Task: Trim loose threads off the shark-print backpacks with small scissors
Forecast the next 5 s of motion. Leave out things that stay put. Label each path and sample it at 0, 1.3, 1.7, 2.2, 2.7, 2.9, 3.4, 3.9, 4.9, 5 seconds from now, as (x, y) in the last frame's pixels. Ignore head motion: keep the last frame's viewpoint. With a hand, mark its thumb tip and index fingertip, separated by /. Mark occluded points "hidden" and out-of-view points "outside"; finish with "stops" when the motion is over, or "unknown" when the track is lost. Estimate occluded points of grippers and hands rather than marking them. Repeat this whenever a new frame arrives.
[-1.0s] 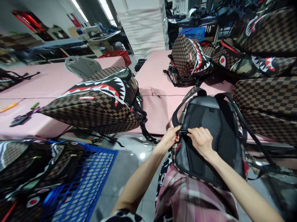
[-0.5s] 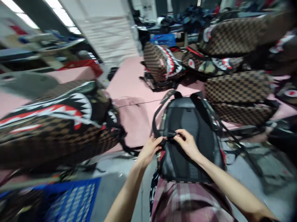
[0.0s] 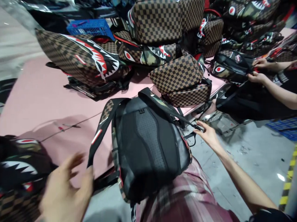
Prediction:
shark-print backpack with black padded back: (148, 148) (156, 138) (156, 140) stops
small black thread snips: (200, 128) (199, 128) (201, 127) (204, 126) (201, 121) (205, 128) (216, 125) (200, 130) (200, 124) (198, 120)
right hand: (197, 128)/(198, 123) (190, 129)/(188, 130) (192, 128)/(191, 132) (196, 125)/(196, 122) (195, 122)/(196, 125) (198, 125)/(198, 126) (204, 125)/(203, 128) (203, 132)/(201, 131) (197, 124)/(198, 125) (195, 122)/(197, 127)

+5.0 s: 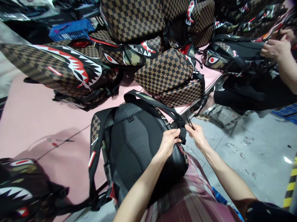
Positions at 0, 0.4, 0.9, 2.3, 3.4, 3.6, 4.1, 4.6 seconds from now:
small black thread snips: (190, 123) (193, 123) (194, 120) (178, 122) (174, 127) (176, 133) (163, 125) (163, 123)
left hand: (183, 130)/(183, 134) (183, 132)/(182, 132) (185, 137)/(189, 137) (165, 132)/(166, 133) (163, 134)/(163, 134) (144, 127)/(147, 126) (152, 132)/(150, 125) (151, 131)/(150, 127)
right hand: (185, 126)/(189, 131) (185, 124)/(189, 129) (185, 122)/(182, 124) (169, 126)/(171, 128) (167, 132)/(172, 133) (168, 138)/(172, 138) (156, 130)/(163, 133) (156, 128)/(163, 131)

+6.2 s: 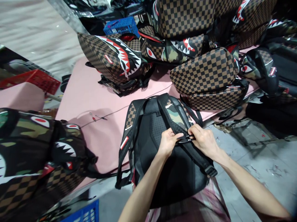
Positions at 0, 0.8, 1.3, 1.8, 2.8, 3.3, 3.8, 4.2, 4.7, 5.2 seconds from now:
small black thread snips: (187, 139) (193, 129) (190, 130) (191, 130) (196, 133) (194, 134) (190, 133) (180, 139) (190, 124) (196, 131)
left hand: (185, 134)/(182, 130) (182, 133)/(180, 127) (182, 134)/(180, 128) (181, 134)/(179, 128) (185, 132)/(186, 135) (181, 131)/(184, 135) (175, 133)/(179, 138) (174, 133)/(177, 138) (181, 140)/(175, 134) (181, 142)/(174, 133)
right hand: (194, 134)/(189, 135) (193, 130)/(194, 126) (192, 131)/(193, 128) (189, 133)/(188, 131) (192, 135)/(191, 131) (196, 137)/(195, 132) (194, 135)/(194, 131) (184, 136)/(177, 134) (181, 128)/(183, 131) (187, 136)/(194, 140)

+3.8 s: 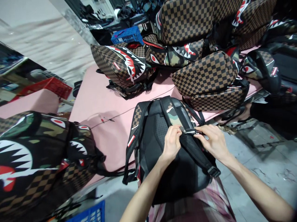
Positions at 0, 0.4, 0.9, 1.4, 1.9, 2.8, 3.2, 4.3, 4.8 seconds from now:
shark-print backpack with black padded back: (173, 151) (172, 151) (173, 149) (170, 149) (169, 149) (165, 141) (165, 144) (162, 148) (163, 149)
small black thread snips: (191, 131) (183, 138) (191, 123) (198, 129) (203, 130) (174, 99) (175, 99) hidden hidden
left hand: (178, 131)/(181, 136) (177, 131)/(179, 136) (183, 138)/(177, 132) (183, 140)/(176, 132) (186, 140)/(178, 133) (182, 143)/(180, 146) (136, 144)/(130, 139) (151, 163)/(149, 148) (153, 164)/(150, 149)
right hand: (196, 133)/(195, 129) (186, 134)/(179, 132) (183, 127)/(185, 129) (189, 133)/(195, 138) (200, 130)/(197, 130) (168, 101)/(175, 104) (169, 103)/(174, 105) unknown

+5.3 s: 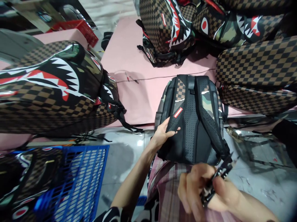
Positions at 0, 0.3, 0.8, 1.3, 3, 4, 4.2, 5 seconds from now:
shark-print backpack with black padded back: (190, 121) (191, 121) (191, 123) (194, 111) (188, 117) (191, 121) (189, 126) (188, 124)
small black thread snips: (217, 179) (205, 164) (218, 148) (222, 98) hidden (202, 116) (200, 122) (189, 107)
left hand: (177, 132)/(176, 117) (177, 128)/(177, 121) (173, 124)/(176, 122) (172, 94)/(166, 89) (158, 84)/(158, 81) (185, 107)/(188, 108) (183, 114)/(188, 112) (182, 114)/(188, 111)
right hand: (219, 187)/(185, 189) (204, 159)/(191, 169) (205, 141)/(193, 140) (217, 95)/(220, 87) (229, 88)/(222, 89) (204, 108)/(198, 110) (203, 114)/(196, 115) (193, 105)/(193, 107)

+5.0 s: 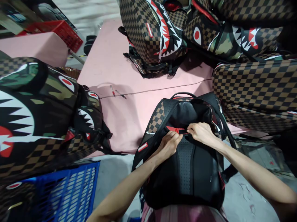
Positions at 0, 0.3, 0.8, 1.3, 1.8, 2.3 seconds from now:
small black thread snips: (184, 131) (182, 131) (188, 125) (185, 129) (189, 124) (188, 120)
left hand: (177, 141)/(183, 136) (178, 140)/(183, 135) (178, 129)/(180, 127) (178, 127)/(177, 128) (187, 151)/(183, 154) (174, 137)/(183, 130)
right hand: (189, 130)/(189, 131) (185, 129)/(184, 130) (189, 124)/(188, 123) (187, 128)/(188, 129) (193, 124)/(192, 123) (190, 120)/(190, 119)

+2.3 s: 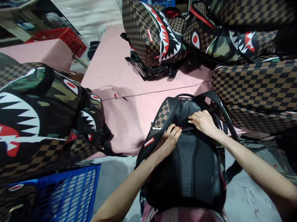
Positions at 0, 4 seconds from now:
small black thread snips: (187, 120) (267, 187)
left hand: (174, 138)/(182, 131) (152, 143)/(150, 141)
right hand: (189, 121)/(189, 120) (246, 182)/(246, 181)

